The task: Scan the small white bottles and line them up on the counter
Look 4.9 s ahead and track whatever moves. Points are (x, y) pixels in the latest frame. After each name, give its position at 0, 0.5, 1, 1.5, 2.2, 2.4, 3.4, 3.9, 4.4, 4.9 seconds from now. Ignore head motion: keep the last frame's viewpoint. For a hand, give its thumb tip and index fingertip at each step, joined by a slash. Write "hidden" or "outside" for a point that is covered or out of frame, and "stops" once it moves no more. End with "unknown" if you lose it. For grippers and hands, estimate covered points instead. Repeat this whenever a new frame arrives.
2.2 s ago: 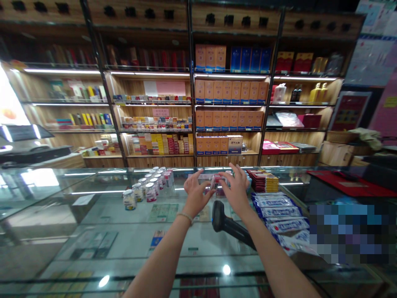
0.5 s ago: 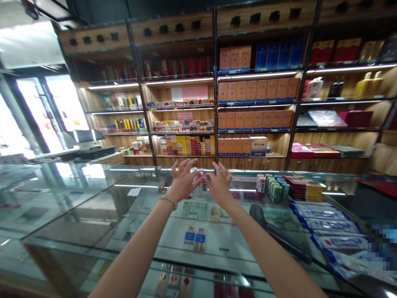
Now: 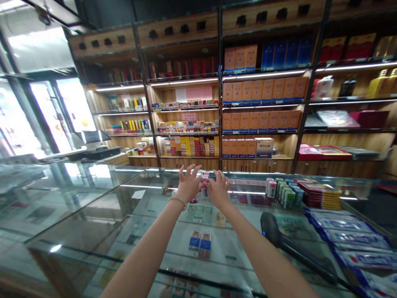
left hand: (201, 184)/(202, 185) (200, 183)/(202, 185) (199, 185)/(203, 181) (200, 184)/(204, 183) (201, 183)/(204, 180) (201, 183)/(204, 177) (204, 174)/(203, 164) (228, 171)/(226, 160) (253, 166)/(249, 155) (263, 172)/(267, 163)
right hand: (208, 185)/(206, 182) (206, 184)/(205, 181) (208, 192)/(208, 180) (209, 192)/(207, 180) (209, 191)/(207, 179) (209, 191)/(208, 178) (211, 186)/(212, 169) (244, 180)/(242, 168) (278, 170)/(274, 161) (279, 178)/(276, 168)

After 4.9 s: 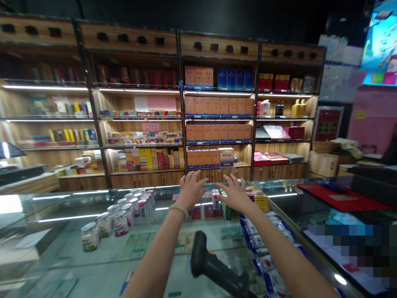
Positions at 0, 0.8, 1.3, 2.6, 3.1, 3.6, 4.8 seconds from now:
small white and pink bottle: (216, 201) (216, 201) (217, 201) (216, 205) (215, 202) (206, 200) (196, 206)
left hand: (204, 190)/(208, 180) (209, 203)/(216, 193) (214, 200)/(216, 196) (213, 219)/(211, 211) (211, 213)/(210, 209) (197, 206)/(197, 201) (188, 211)/(187, 207)
right hand: (218, 195)/(217, 185) (219, 203)/(218, 192) (222, 199)/(220, 194) (218, 207)/(219, 201) (218, 200)/(221, 196) (216, 201)/(217, 196) (207, 208)/(205, 201)

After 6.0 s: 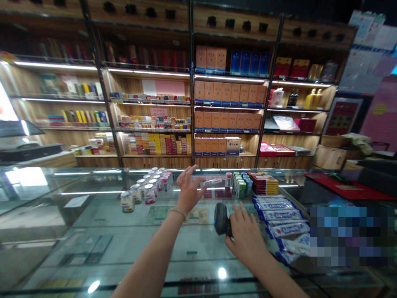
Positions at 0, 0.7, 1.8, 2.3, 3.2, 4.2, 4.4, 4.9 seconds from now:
small white and pink bottle: (213, 181) (208, 178) (209, 177) (209, 177) (210, 177) (209, 182) (207, 179) (179, 181)
black handheld barcode scanner: (232, 228) (227, 205) (232, 210) (232, 219) (233, 230) stops
left hand: (205, 186)/(205, 182) (202, 182)/(200, 179) (202, 181)/(201, 178) (202, 182)/(202, 179) (204, 182)/(202, 178) (208, 187)/(206, 182) (207, 183)/(205, 179) (178, 188)/(175, 184)
right hand: (230, 233)/(229, 220) (224, 215)/(221, 203) (234, 218)/(231, 205) (233, 226)/(232, 215) (224, 189)/(225, 175) (213, 177)/(213, 174) (212, 172)/(212, 171) (181, 174)/(182, 174)

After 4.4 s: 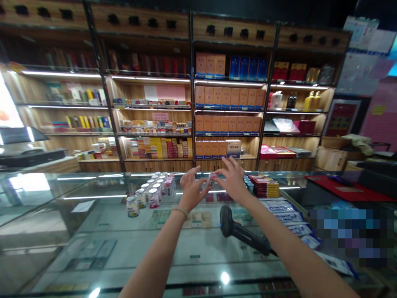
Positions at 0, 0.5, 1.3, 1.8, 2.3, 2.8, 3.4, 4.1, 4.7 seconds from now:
small white and pink bottle: (210, 183) (184, 185) (166, 190) stops
left hand: (210, 187)/(207, 183) (182, 191)/(179, 187) (158, 191)/(162, 184) (159, 194)/(163, 188) (162, 196)/(165, 190) (162, 196)/(164, 190) (161, 197)/(165, 182) (161, 189)/(163, 178) (178, 180)/(180, 170)
right hand: (214, 176)/(215, 175) (185, 178)/(186, 178) (168, 190)/(169, 188) (169, 196)/(172, 184) (173, 201)/(170, 188) (171, 199)/(169, 187) (170, 200)/(171, 183) (171, 197)/(173, 180) (192, 185)/(192, 174)

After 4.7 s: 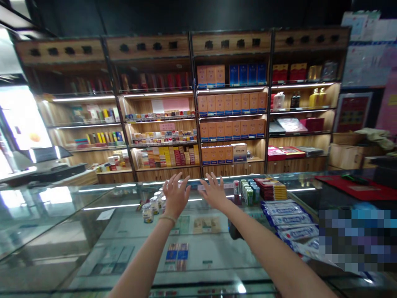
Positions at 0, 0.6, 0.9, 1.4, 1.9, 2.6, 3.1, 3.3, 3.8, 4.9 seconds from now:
small white and pink bottle: (236, 188) (236, 188) (236, 188) (236, 188) (237, 185) (236, 188) (234, 188) (228, 185) (224, 191) (225, 194)
left hand: (188, 186)/(189, 177) (217, 181)/(217, 174) (227, 179)/(226, 172) (231, 181)/(230, 174) (235, 188)/(233, 182) (235, 194)/(234, 191) (232, 194)/(232, 193) (227, 189)/(226, 188) (217, 196)/(217, 194) (221, 199)/(220, 192)
right hand: (200, 191)/(200, 180) (232, 181)/(232, 172) (244, 178)/(243, 171) (242, 178)/(239, 172) (237, 181)/(237, 180) (238, 182)/(237, 183) (237, 183)/(236, 182) (234, 179)/(234, 178) (231, 190)/(231, 187) (234, 195)/(231, 191)

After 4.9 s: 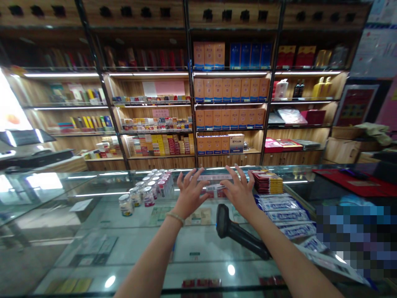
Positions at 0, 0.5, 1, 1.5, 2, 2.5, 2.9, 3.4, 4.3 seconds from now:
small white and pink bottle: (214, 188) (211, 186) (213, 185) (213, 185) (209, 183) (205, 179) stops
black handheld barcode scanner: (238, 233) (238, 233) (234, 230) (235, 230) (233, 210) (230, 214) (230, 215) (229, 214) (225, 218)
left hand: (208, 193)/(208, 185) (206, 190)/(206, 186) (206, 190)/(205, 186) (206, 191)/(205, 186) (202, 187)/(201, 183) (199, 184)/(197, 180) stops
right hand: (224, 189)/(221, 185) (221, 189)/(218, 183) (223, 225)/(224, 199) (229, 238)/(232, 222) (235, 222)/(231, 203) (226, 226)/(223, 207) (229, 229)/(225, 207) (231, 226)/(227, 212) (219, 223)/(224, 213)

